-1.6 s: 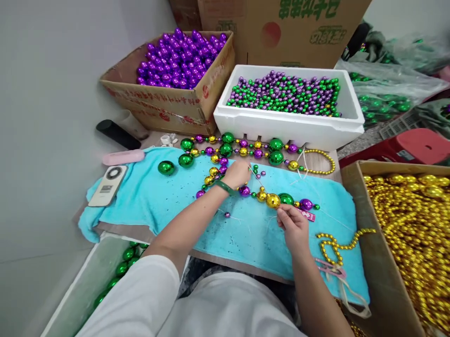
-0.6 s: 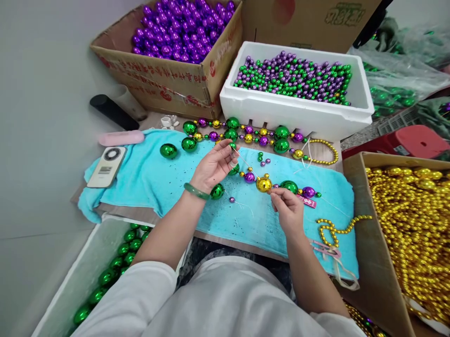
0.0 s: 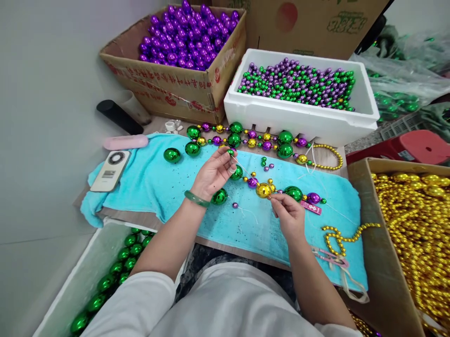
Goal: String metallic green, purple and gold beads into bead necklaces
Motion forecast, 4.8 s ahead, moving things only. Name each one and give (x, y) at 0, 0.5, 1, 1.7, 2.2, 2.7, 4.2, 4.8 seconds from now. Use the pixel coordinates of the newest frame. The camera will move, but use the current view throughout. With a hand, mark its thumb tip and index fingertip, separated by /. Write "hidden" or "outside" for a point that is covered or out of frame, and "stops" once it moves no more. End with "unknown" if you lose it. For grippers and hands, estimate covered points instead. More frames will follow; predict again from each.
long threaded beading needle: (252, 176) (257, 173) (261, 172) (246, 183) (244, 184) (245, 186) (247, 186) (255, 188)
medium gold bead: (264, 190) (268, 190) (273, 190) (258, 197) (256, 198) (258, 199) (259, 199) (264, 197)
small green bead: (231, 153) (254, 170) (266, 179) (249, 187) (247, 188) (248, 190) (250, 190) (256, 188)
medium purple bead: (233, 154) (233, 154) (231, 155) (227, 157) (224, 159) (224, 162) (225, 163) (249, 181)
left hand: (231, 154)/(228, 150) (235, 160)/(232, 150) (240, 155)/(237, 153) (222, 153)/(224, 154) (220, 159)/(220, 158) (221, 161)/(219, 161) (224, 162)/(222, 159) (247, 176)/(247, 173)
right hand: (273, 200)/(270, 200) (273, 198)/(272, 201) (277, 198)/(276, 199) (266, 205)/(264, 207) (263, 207)/(261, 208) (266, 207)/(263, 208) (267, 207)/(265, 208) (269, 203)/(270, 206)

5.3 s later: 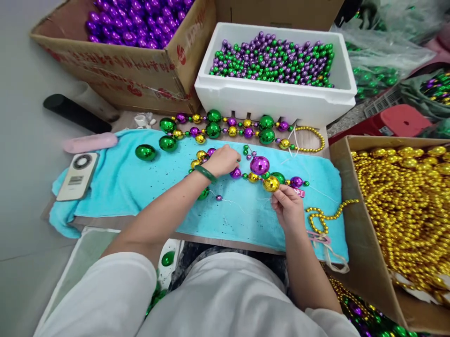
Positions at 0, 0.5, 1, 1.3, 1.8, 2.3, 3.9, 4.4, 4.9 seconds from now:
long threaded beading needle: (264, 171) (253, 173) (242, 175) (239, 175) (236, 175) (233, 176) (272, 170) (368, 213) (287, 193)
medium gold bead: (271, 183) (264, 184) (254, 184) (253, 185) (249, 186) (247, 187) hidden (205, 188) (216, 188)
small green bead: (265, 175) (255, 176) (246, 177) (244, 177) (240, 178) (238, 179) hidden hidden (227, 192)
medium purple bead: (259, 166) (247, 168) (237, 171) (235, 171) (231, 171) (229, 172) hidden hidden (234, 198)
small gold bead: hidden (228, 149) (214, 150) (210, 151) (207, 153) (204, 158) hidden (235, 199) (245, 204)
large green bead: (168, 143) (168, 143) (168, 143) (168, 143) (168, 143) (168, 143) (168, 143) (168, 143) (155, 139)
left hand: (239, 164)/(236, 161) (225, 146)/(230, 146) (213, 148)/(217, 148) (210, 151)/(210, 147) (206, 152)/(208, 150) (206, 159)/(205, 151) (266, 210)/(266, 189) (232, 199)/(233, 201) (177, 144)/(173, 133)
right hand: (275, 190)/(274, 190) (269, 191)/(269, 192) (260, 191)/(261, 193) (258, 192)/(259, 193) (255, 192)/(257, 193) (252, 193)/(255, 194) (268, 196)/(265, 194) (413, 205)/(404, 207) (335, 183)/(336, 182)

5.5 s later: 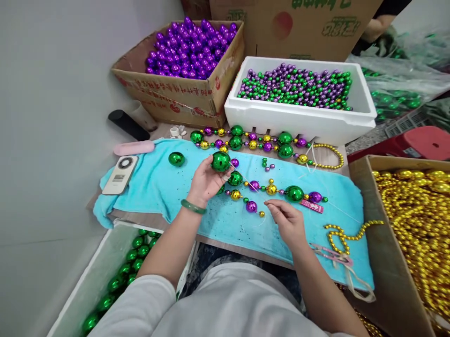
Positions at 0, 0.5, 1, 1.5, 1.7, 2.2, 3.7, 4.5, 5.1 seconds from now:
long threaded beading needle: (250, 186) (250, 188) (259, 192) (263, 195) (265, 193) (269, 192) (269, 192) (278, 186) (288, 178)
large green bead: (221, 162) (225, 164) (246, 176) (255, 178) (258, 176) (264, 175) (264, 175) (284, 190) (300, 190)
left hand: (215, 155)/(223, 158) (217, 156)/(230, 160) (246, 177)/(243, 163) (252, 179)/(249, 167) (254, 177)/(253, 165) (259, 178)/(257, 162) (258, 183)/(257, 160) (264, 189)/(274, 177) (267, 172)/(269, 170)
right hand: (269, 206)/(264, 205) (271, 208)/(266, 209) (274, 206)/(269, 206) (277, 206)/(273, 206) (280, 204)/(275, 205) (283, 203)/(279, 204) (282, 202)/(280, 202) (288, 200)/(288, 203) (303, 201)/(303, 204)

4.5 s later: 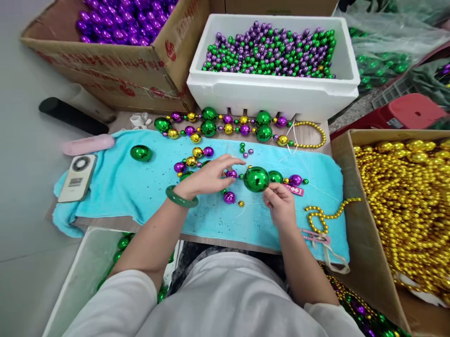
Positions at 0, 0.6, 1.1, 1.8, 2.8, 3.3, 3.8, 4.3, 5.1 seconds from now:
long threaded beading needle: (252, 174) (264, 165) (246, 168) (240, 169) (249, 162) (246, 167) (231, 175) stops
large green bead: (256, 180) (273, 178) (259, 180) (252, 182) (259, 178) (256, 181) (244, 187) stops
small light purple bead: (245, 154) (237, 150) (227, 146) (219, 148) (252, 165) (247, 169) (232, 175) stops
medium gold bead: (195, 138) (195, 138) (195, 138) (195, 138) (195, 138) (198, 133) (206, 146) (206, 151) (205, 153)
left hand: (237, 180)/(248, 165) (245, 159)/(248, 157) (225, 146)/(229, 141) (218, 149)/(220, 147) (193, 133)/(191, 133) (202, 136)/(200, 126) (198, 141)/(202, 138) (198, 147)/(198, 145) (198, 149)/(196, 145)
right hand: (263, 188)/(264, 192) (280, 188)/(281, 190) (268, 190)/(269, 193) (261, 191)/(262, 195) (263, 187)/(267, 192) (263, 190)/(266, 193) (253, 195)/(255, 198) stops

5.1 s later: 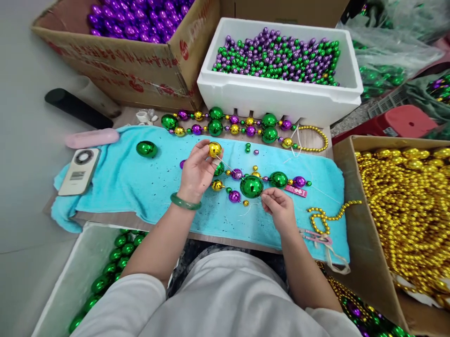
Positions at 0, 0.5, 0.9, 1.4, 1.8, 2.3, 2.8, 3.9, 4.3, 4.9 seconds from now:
long threaded beading needle: (240, 174) (241, 174) (241, 174) (240, 175) (242, 175) (245, 179) (246, 183) (267, 174) (292, 180) (311, 193)
large green bead: (252, 186) (253, 186) (254, 185) (252, 185) (254, 186) (256, 189) (258, 193) (256, 218) (260, 216) (255, 213)
small light purple bead: (239, 174) (240, 173) (240, 175) (238, 175) (241, 175) (245, 178) (247, 182) hidden hidden (264, 208)
medium gold bead: (215, 151) (214, 150) (213, 151) (212, 152) (225, 159) (228, 163) (229, 167) (257, 203) (264, 198) (273, 204)
left hand: (210, 146)/(207, 143) (209, 147)/(210, 141) (206, 148)/(208, 143) (207, 148)/(207, 142) (227, 165)/(215, 139) (231, 169)/(224, 153) (230, 175)/(223, 158) (275, 157)/(277, 161) (281, 215)/(282, 186) (263, 221)/(266, 197)
right hand: (261, 195)/(263, 198) (264, 194)/(265, 197) (263, 195)/(264, 198) (263, 194)/(264, 197) (263, 194)/(265, 196) (264, 197)/(266, 200) (266, 200)/(268, 202) (263, 198)/(260, 195) (279, 190)/(276, 190) (309, 191)/(306, 184)

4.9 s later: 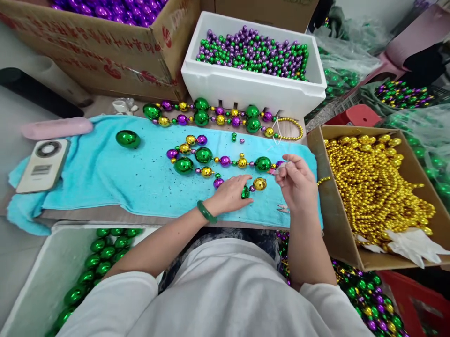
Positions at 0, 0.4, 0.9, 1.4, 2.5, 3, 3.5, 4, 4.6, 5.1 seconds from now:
long threaded beading needle: (290, 164) (334, 171) (280, 144) (261, 151) (244, 155) (260, 143) (256, 148) (261, 152) (231, 158) (230, 159)
large green bead: (244, 193) (228, 191) (208, 190) stops
small light purple bead: (252, 188) (229, 180) stops
medium gold bead: (259, 183) (241, 180) stops
small green bead: (233, 139) (233, 139) (234, 139) (235, 131) (252, 168) (269, 163) (265, 164) (266, 165) (243, 174) (243, 174)
medium purple bead: (202, 139) (202, 139) (202, 139) (202, 139) (202, 139) (202, 139) (202, 139) (208, 122) (211, 130) (211, 131)
left hand: (251, 201)/(253, 179) (209, 187)/(209, 181) (232, 138)/(232, 139) (237, 136)/(240, 134) (216, 147)/(215, 136) (174, 150)/(169, 146) (176, 141)/(174, 138) (213, 129)/(210, 120) (204, 123)/(215, 128) (204, 128)/(213, 129)
right hand: (288, 161)/(286, 158) (332, 170)/(334, 172) (283, 161)/(280, 163) (269, 166)/(266, 169) (253, 172)/(252, 174) (268, 166)/(269, 167) (267, 169)/(266, 171) (270, 169)/(268, 171) (247, 175)/(246, 180) (247, 175)/(246, 180)

